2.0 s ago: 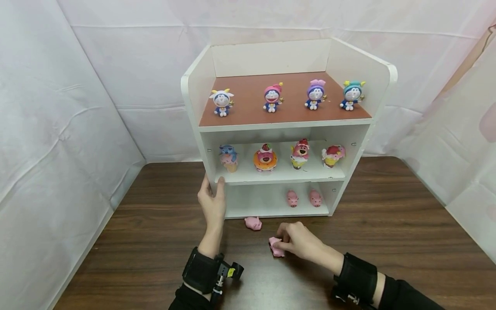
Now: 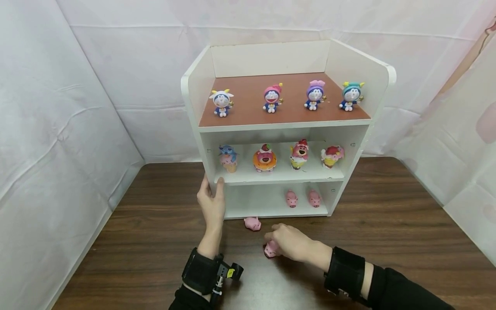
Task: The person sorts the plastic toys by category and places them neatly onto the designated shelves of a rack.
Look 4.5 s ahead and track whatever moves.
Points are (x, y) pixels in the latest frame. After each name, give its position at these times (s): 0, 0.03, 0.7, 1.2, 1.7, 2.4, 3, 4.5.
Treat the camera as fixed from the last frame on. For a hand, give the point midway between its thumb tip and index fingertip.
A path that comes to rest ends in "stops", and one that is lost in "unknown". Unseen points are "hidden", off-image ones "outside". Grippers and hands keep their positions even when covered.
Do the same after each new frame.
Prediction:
small pink pig toy: (271, 249) (271, 249) (272, 250) (274, 246) (274, 230) (266, 207) (265, 202) (265, 202)
right hand: (271, 250) (271, 250) (269, 253) (274, 249) (271, 231) (264, 209) (262, 205) (328, 175)

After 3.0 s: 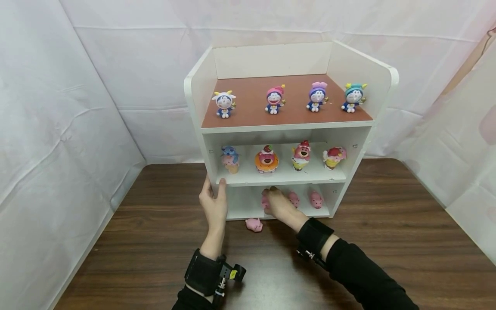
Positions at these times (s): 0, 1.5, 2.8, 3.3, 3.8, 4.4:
left hand: (215, 174) (215, 174) (215, 175) (215, 176) (211, 189) (246, 217)
right hand: (264, 206) (330, 177) (349, 172) stops

